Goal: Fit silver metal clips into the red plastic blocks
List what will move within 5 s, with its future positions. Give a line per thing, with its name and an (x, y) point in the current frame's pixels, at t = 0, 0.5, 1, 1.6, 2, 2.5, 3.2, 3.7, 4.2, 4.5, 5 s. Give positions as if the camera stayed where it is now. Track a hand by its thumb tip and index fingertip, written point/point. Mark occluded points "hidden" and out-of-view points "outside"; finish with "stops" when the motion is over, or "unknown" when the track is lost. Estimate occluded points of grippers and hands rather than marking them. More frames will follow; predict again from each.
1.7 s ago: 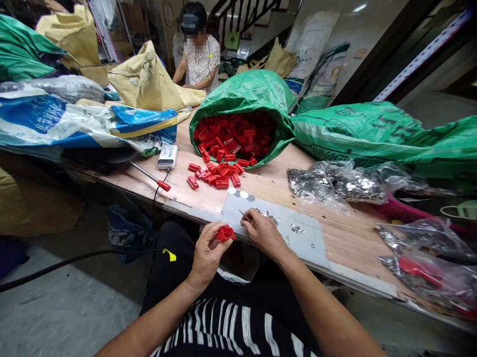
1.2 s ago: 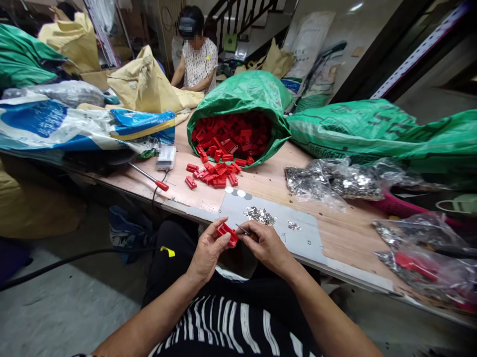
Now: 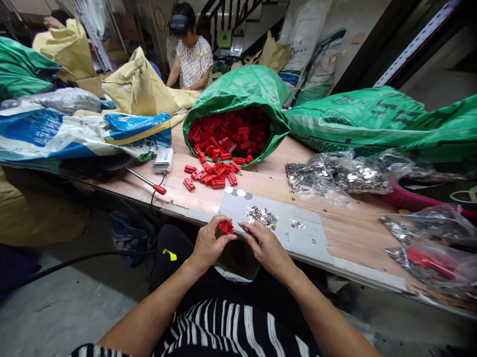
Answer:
red plastic block: (226, 227) (227, 225) (227, 227) (224, 227) (231, 235) (233, 238) hidden hidden hidden hidden hidden
red plastic block: (233, 179) (233, 179) (233, 179) (233, 179) (233, 179) (233, 179) (233, 179) (237, 183) (233, 249) (229, 256) (242, 260)
small yellow-handled screwdriver: (243, 234) (239, 232) (237, 232) (245, 231) (246, 239) (245, 211) (243, 185) (247, 183) (275, 211) (298, 234) (310, 229)
left hand: (235, 236)/(232, 221) (234, 232)/(235, 215) (235, 234)/(235, 219) (234, 232)/(229, 221) (227, 224)/(230, 227) (228, 227)/(233, 231) (228, 246)/(218, 242) (231, 248)/(233, 245) (238, 252)/(239, 241) (238, 254)/(235, 247) (239, 252)/(241, 241)
right hand: (246, 234)/(238, 226) (241, 234)/(235, 232) (240, 233)/(234, 233) (245, 232)/(238, 230) (242, 244)/(233, 228) (246, 237)/(234, 231) (238, 189)/(241, 185) (240, 186)/(244, 190) (243, 251)/(244, 263) (293, 235)/(287, 238) (308, 229)/(303, 227)

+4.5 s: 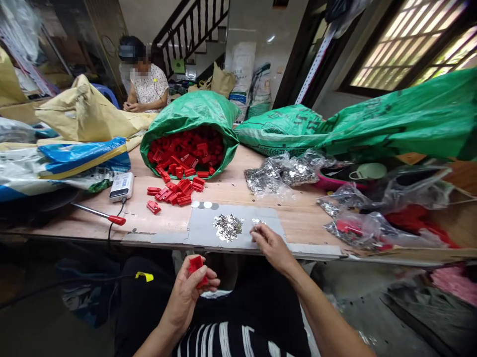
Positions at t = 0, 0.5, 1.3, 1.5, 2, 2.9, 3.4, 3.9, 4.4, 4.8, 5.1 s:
red plastic block: (198, 270) (211, 270) (207, 259) (207, 258) (210, 261) (211, 264) (215, 271) (216, 264) (215, 270) (213, 270) (210, 269)
small yellow-handled screwdriver: (257, 230) (269, 223) (257, 236) (237, 250) (230, 246) (231, 245) (230, 250) (235, 251) (233, 255) (231, 256) (227, 256)
silver metal clip: hidden hidden (244, 235) (223, 251) (218, 247) (218, 249) hidden hidden hidden hidden hidden
left hand: (206, 265)/(205, 259) (207, 263)/(211, 251) (217, 267)/(202, 252) (216, 266)/(207, 249) (205, 252)/(214, 250) (207, 254)/(216, 246) (213, 256)/(220, 249) (222, 272)/(219, 251) (221, 276)/(223, 259) (219, 277)/(220, 261) (215, 277)/(215, 260)
right hand: (253, 233)/(250, 236) (267, 223)/(264, 223) (249, 235)/(250, 236) (229, 251)/(230, 251) (224, 248)/(221, 248) (224, 249)/(219, 249) (220, 258)/(226, 254) (225, 254)/(231, 255) (223, 261)/(227, 257) (223, 264)/(228, 260) (222, 265)/(224, 258)

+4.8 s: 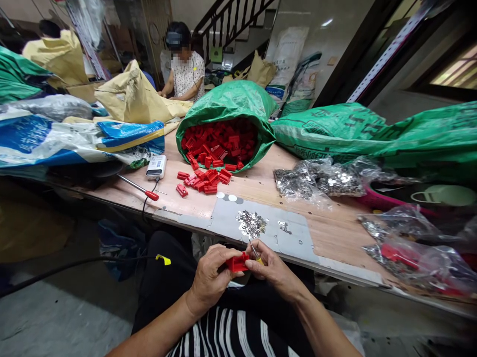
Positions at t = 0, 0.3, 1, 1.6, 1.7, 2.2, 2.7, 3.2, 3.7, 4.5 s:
red plastic block: (238, 263) (236, 262) (219, 242) (220, 241) (221, 241) (223, 244) (222, 243) (219, 234) (220, 235) (218, 226)
small yellow-handled screwdriver: (256, 254) (251, 252) (240, 211) (247, 216) (247, 216) (248, 216) (248, 215) (245, 228) (237, 240) (235, 232)
left hand: (242, 270)/(245, 255) (238, 269)/(239, 254) (221, 247)/(218, 235) (222, 244)/(221, 234) (223, 245)/(221, 234) (225, 246)/(223, 235) (225, 246)/(223, 236) (218, 235)/(216, 219) (219, 233)/(221, 219) (221, 231)/(224, 215)
right hand: (248, 260)/(250, 256) (247, 260)/(248, 254) (240, 218)/(240, 219) (245, 217)/(241, 218) (245, 217)/(241, 219) (245, 219)/(242, 221) (245, 218)/(243, 220) (236, 231)/(233, 231) (231, 242)/(227, 246) (234, 233)/(228, 228)

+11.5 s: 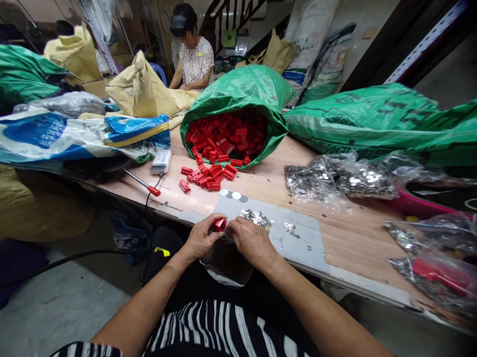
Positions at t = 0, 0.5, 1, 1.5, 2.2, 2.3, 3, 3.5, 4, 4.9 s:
red plastic block: (220, 224) (220, 224) (220, 224) (219, 224) (210, 216) (207, 215) (204, 220) (217, 233) (220, 241) (215, 239)
small yellow-handled screwdriver: (228, 230) (228, 230) (230, 232) (229, 231) (234, 225) (233, 225) (227, 224) (237, 219) (240, 226) (238, 232)
left hand: (223, 232)/(226, 219) (223, 232)/(226, 219) (223, 232)/(226, 218) (223, 232)/(225, 218) (218, 220)/(212, 206) (214, 218)/(208, 205) (212, 223)/(204, 207) (225, 233)/(223, 223) (226, 229)/(224, 231) (225, 232)/(225, 235)

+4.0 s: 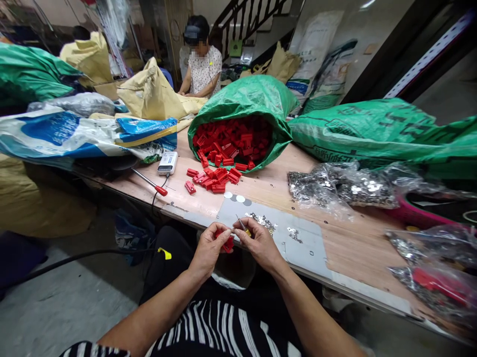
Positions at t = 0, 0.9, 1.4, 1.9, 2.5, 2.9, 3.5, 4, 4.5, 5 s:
red plastic block: (225, 242) (220, 239) (220, 240) (221, 242) (221, 242) (221, 244) (226, 250) (233, 251) (232, 240) (231, 239)
small yellow-handled screwdriver: (244, 228) (242, 234) (242, 233) (242, 234) (242, 235) (242, 236) (244, 236) (247, 234) (257, 233) (245, 244)
silver metal clip: (232, 231) (232, 234) (231, 235) (231, 237) (231, 237) (231, 238) (230, 238) (235, 234) (246, 235) (236, 239)
left hand: (231, 230)/(229, 233) (230, 234)/(230, 236) (229, 233)/(230, 237) (229, 235)/(231, 239) (230, 235)/(230, 241) (230, 238)/(230, 242) (230, 233)/(227, 240) (232, 236)/(234, 239) (229, 233)/(232, 223) (230, 231)/(232, 221)
right hand: (235, 229)/(234, 230) (235, 236)/(234, 240) (234, 236)/(233, 240) (233, 237)/(236, 241) (233, 237)/(235, 243) (233, 238)/(236, 243) (233, 238)/(234, 242) (238, 232)/(238, 236) (248, 234)/(245, 232) (243, 245)/(235, 244)

